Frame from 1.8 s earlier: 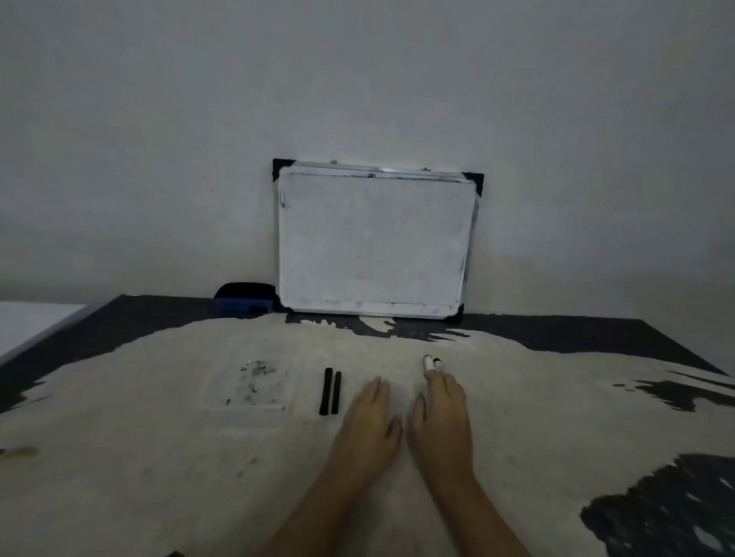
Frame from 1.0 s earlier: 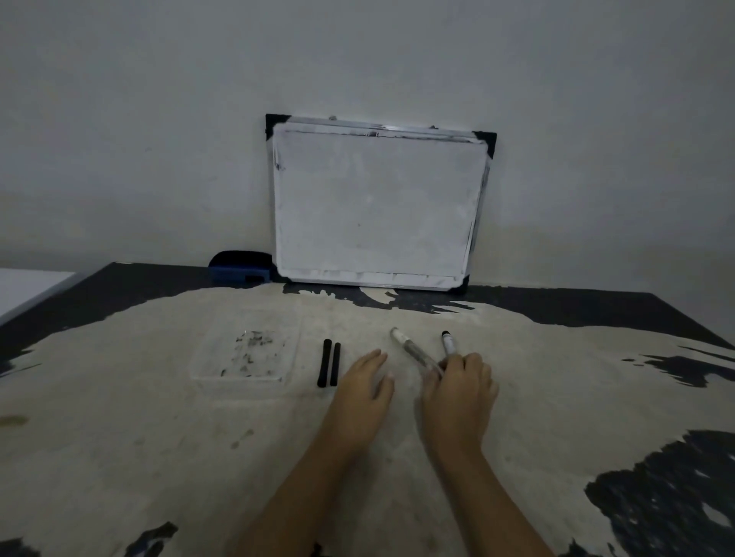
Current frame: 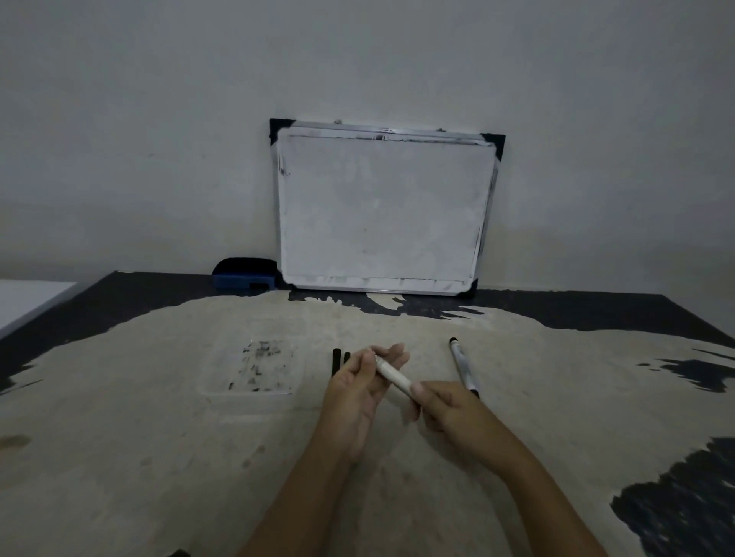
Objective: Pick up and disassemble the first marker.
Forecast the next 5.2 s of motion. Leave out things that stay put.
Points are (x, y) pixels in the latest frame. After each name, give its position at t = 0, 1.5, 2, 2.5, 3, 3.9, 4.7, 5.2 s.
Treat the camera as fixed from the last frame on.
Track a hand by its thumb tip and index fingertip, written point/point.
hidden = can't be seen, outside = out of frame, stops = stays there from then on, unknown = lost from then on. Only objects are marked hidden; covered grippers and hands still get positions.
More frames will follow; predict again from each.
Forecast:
white marker with red label: (411, 388) (439, 387) (458, 388) (486, 364) (496, 356) (466, 355) (463, 352) (471, 353)
white marker end plug: (374, 359) (389, 365) (407, 400) stops
left hand: (370, 351)/(388, 351) (384, 354)/(392, 351) (409, 394)/(414, 379) (414, 392)/(417, 376) (407, 387)/(412, 371) (411, 373)/(418, 362) (399, 366)/(414, 361) (392, 368)/(401, 354)
right hand: (409, 381)/(411, 419) (419, 383)/(423, 383) (446, 377)/(439, 371) (460, 403)/(448, 394) (459, 390)/(446, 382) (429, 377)/(408, 368) (447, 353)/(446, 343) (452, 356)/(452, 356)

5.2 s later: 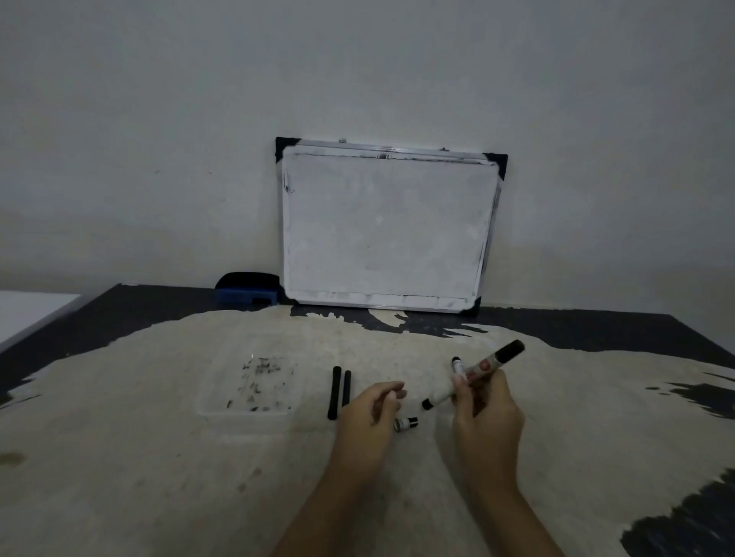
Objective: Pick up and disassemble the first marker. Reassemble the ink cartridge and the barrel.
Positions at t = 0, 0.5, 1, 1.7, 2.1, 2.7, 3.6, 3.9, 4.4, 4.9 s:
white marker with red label: (473, 374) (473, 383) (469, 373) (472, 370) (466, 372) (471, 372) (449, 373) (447, 383) (428, 385) (424, 387)
black ink cartridge: (427, 404) (417, 391) (405, 391) (409, 393) (408, 394) (406, 395) (379, 390) (386, 393) (270, 359) (265, 372)
left hand: (393, 388)/(402, 374) (398, 384)/(409, 373) (412, 398)/(416, 379) (406, 399)/(412, 383) (401, 389)/(404, 368) (414, 399)/(419, 376) (397, 387)/(402, 373) (402, 391)/(406, 374) (270, 360)/(267, 341) (279, 361)/(280, 345)
right hand: (454, 377)/(454, 377) (460, 375)/(457, 364) (454, 372)/(448, 366) (457, 368)/(452, 365) (446, 376)/(445, 380) (455, 370)/(454, 365) (458, 371)/(492, 355) (432, 394)/(427, 372) (425, 408)/(422, 378) (420, 402)/(416, 375)

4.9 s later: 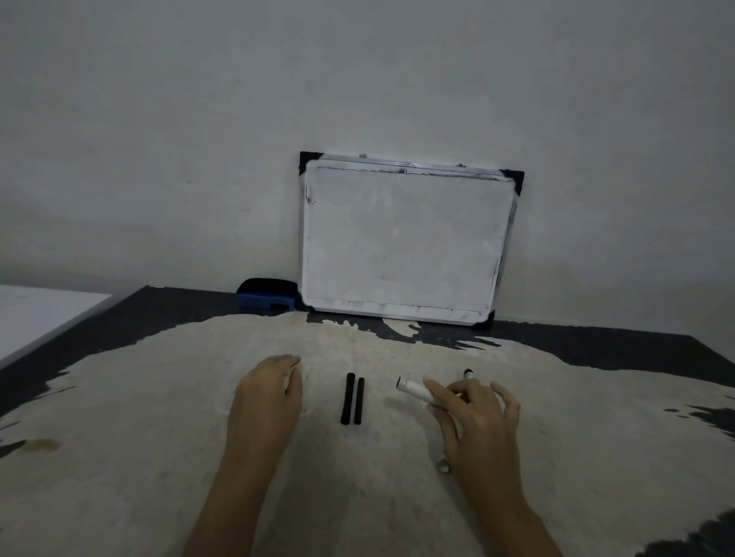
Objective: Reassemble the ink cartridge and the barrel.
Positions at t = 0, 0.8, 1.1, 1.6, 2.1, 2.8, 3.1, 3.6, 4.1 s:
white marker with red label: (436, 396) (349, 364) (286, 347) (275, 340) (275, 336) (314, 362) (317, 371) (324, 373) (340, 370)
white marker end plug: (443, 465) (443, 465) (443, 465) (443, 465) (443, 465) (443, 465) (443, 465) (444, 462) (410, 357)
black ink cartridge: (287, 373) (281, 398) stops
black ink cartridge: (348, 399) (348, 399) (348, 399) (344, 387) (372, 309) (388, 345) (387, 353) hidden hidden
left hand: (297, 364)/(298, 349) (363, 353)/(369, 340) (296, 336)/(292, 320) (306, 341)/(304, 325) (333, 338)/(325, 313) (363, 368)/(360, 339) (368, 373)/(365, 342) (373, 380)/(371, 347) (377, 379)/(374, 344)
right hand: (432, 412)/(428, 384) (400, 403)/(420, 377) (363, 404)/(363, 394) (345, 390)/(356, 388) (405, 302)/(393, 311) (392, 332)/(384, 328) (399, 360)/(392, 354) (435, 460)/(443, 453) (414, 351)/(402, 344)

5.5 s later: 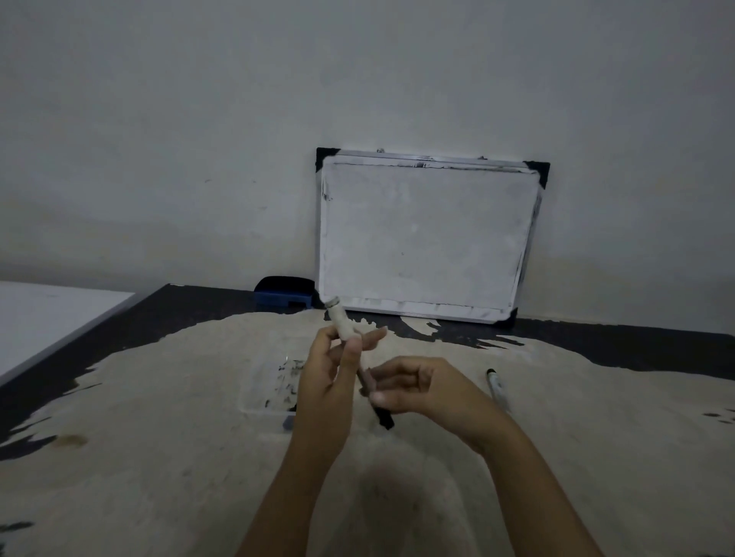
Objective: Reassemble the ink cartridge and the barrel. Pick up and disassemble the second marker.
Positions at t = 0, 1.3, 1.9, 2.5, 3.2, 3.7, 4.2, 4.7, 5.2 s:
white marker with red label: (359, 363) (524, 400) (515, 407) stops
grey marker with black cap: (500, 397) (500, 397) (493, 390) (440, 410) (497, 379) (497, 389) (481, 400) (473, 392) (481, 365)
white marker end plug: (333, 304) (506, 369) (497, 367) stops
black marker end plug: (490, 372) (490, 372) (459, 348) (385, 371) (423, 386) (448, 451) stops
thin black ink cartridge: hidden hidden hidden hidden hidden hidden hidden (405, 411) (369, 379)
left hand: (359, 331)/(367, 331) (413, 413)/(372, 370) (409, 403)/(377, 362) (378, 370)/(405, 358) (419, 389)/(419, 384) (449, 430)/(443, 415) (455, 438)/(448, 419) (424, 403)/(428, 388) (389, 353)/(393, 323)
right hand: (370, 396)/(362, 377) (513, 372)/(521, 388) (474, 382)/(483, 392) (415, 398)/(405, 425) (464, 395)/(466, 383) (475, 377)/(470, 371) (466, 379)/(458, 375) (448, 397)/(436, 387) (460, 364)/(448, 365)

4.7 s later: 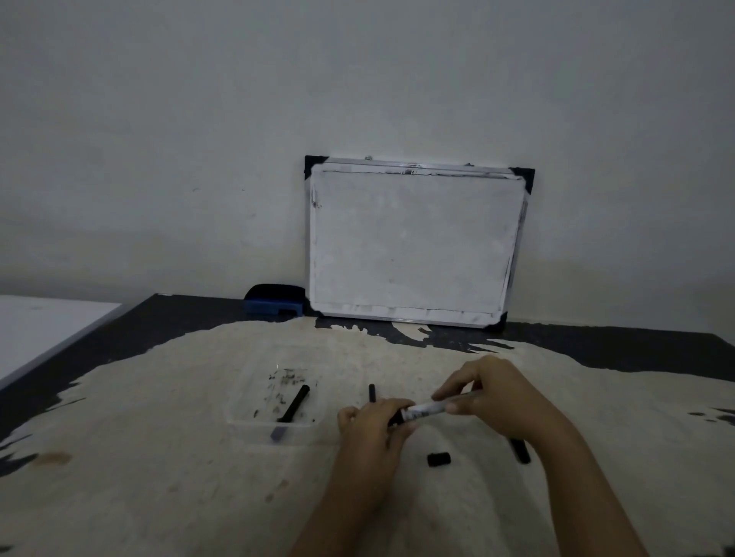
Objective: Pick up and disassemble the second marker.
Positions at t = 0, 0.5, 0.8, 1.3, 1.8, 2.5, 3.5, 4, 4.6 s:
grey marker with black cap: (454, 403) (452, 377) (427, 385) (385, 376) (321, 355) (355, 360) (365, 376) (360, 378) (372, 380)
black marker end plug: (439, 459) (439, 459) (439, 459) (439, 459) (439, 459) (439, 459) (439, 459) (434, 461) (425, 340)
thin black ink cartridge: (372, 395) (372, 395) (372, 395) (372, 395) (368, 399) (418, 324) hidden hidden hidden
thin black ink cartridge: (396, 418) (359, 387) (294, 373) hidden hidden hidden hidden hidden (302, 420)
left hand: (415, 410)/(419, 394) (378, 361)/(382, 330) (304, 371)/(284, 331) (372, 368)/(364, 346) (322, 347)/(316, 334) (369, 363)/(367, 338) (375, 380)/(369, 362) (368, 387)/(367, 362) (401, 377)/(392, 351)
right hand: (439, 403)/(427, 394) (450, 370)/(438, 372) (424, 376)/(414, 377) (382, 368)/(380, 375) (359, 410)/(352, 396) (442, 340)/(430, 327) (411, 369)/(393, 318) (430, 469)/(425, 443) (433, 338)/(426, 329)

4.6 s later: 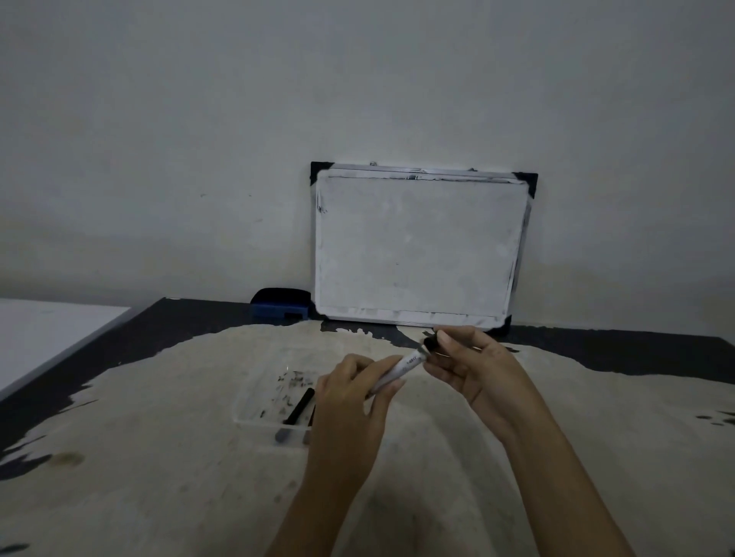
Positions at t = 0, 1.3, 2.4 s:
grey marker with black cap: (379, 382) (369, 355) (486, 400)
black marker end plug: (432, 342) (371, 317) (479, 369)
left hand: (408, 379)/(398, 354) (371, 357)/(383, 352) (341, 404)/(359, 365)
right hand: (438, 340)/(432, 332) (395, 353)/(407, 323) (482, 402)/(510, 394)

